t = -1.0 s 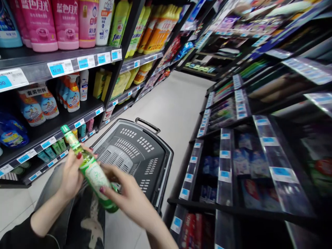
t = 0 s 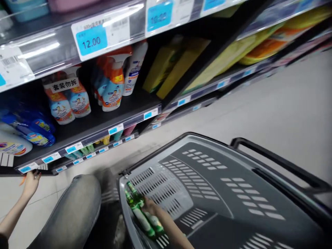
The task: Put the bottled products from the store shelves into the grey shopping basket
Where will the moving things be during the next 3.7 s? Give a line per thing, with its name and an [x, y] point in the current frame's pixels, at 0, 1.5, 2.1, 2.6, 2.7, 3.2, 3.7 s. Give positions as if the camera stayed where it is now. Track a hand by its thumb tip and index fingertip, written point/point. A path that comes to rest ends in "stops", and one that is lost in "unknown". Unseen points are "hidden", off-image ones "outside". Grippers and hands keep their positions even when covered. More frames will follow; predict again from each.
green glass bottle: hidden [34, 195] outside outside outside outside outside
left hand: [43, 170]/[41, 169] [16, 200]/[16, 191] outside/[7, 194] [65, 234]/[79, 185] [63, 238]/[79, 187] [80, 245]/[92, 214] outside/[94, 217]
right hand: [137, 199]/[141, 200] outside outside outside unknown

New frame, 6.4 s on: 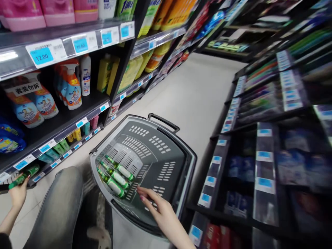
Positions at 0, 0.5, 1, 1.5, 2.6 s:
green glass bottle: hidden outside outside outside [55, 236]
right hand: [141, 195]/[135, 191] [74, 244]/[76, 204] outside outside outside/[77, 231]

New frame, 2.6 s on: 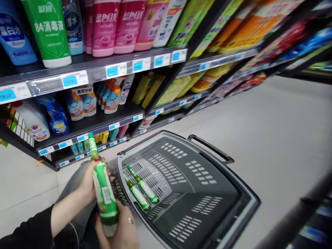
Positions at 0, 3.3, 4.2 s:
green glass bottle: [103, 187] [151, 181] [151, 181]
green glass bottle: hidden [58, 161] [103, 167]
left hand: [99, 159]/[103, 162] [54, 161]/[50, 157] [90, 137]/[96, 136]

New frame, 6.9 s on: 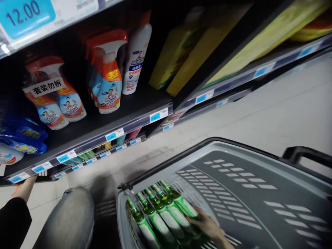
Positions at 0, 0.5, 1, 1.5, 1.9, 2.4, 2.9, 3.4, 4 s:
green glass bottle: hidden [181, 212] [191, 217] stops
green glass bottle: hidden hidden hidden [35, 201] [33, 215] [60, 216] [57, 227] [70, 227] [79, 221]

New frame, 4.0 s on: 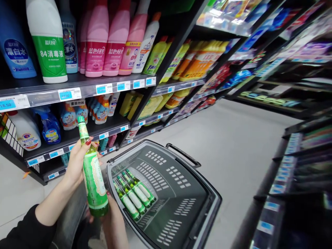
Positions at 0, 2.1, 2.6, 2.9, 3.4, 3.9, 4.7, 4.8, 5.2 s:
green glass bottle: [93, 174] hidden [147, 184] stops
green glass bottle: hidden hidden hidden [50, 177] [64, 187] [73, 201] [75, 193] [75, 194] [84, 189]

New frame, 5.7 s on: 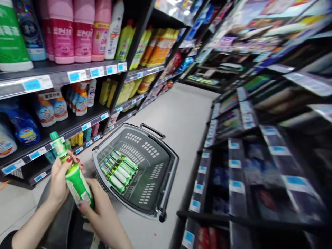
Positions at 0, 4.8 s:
green glass bottle: [76, 181] [135, 154]
left hand: [74, 158]/[73, 155] [17, 179]/[7, 174]
right hand: [81, 201]/[80, 182] [119, 182]/[119, 179]

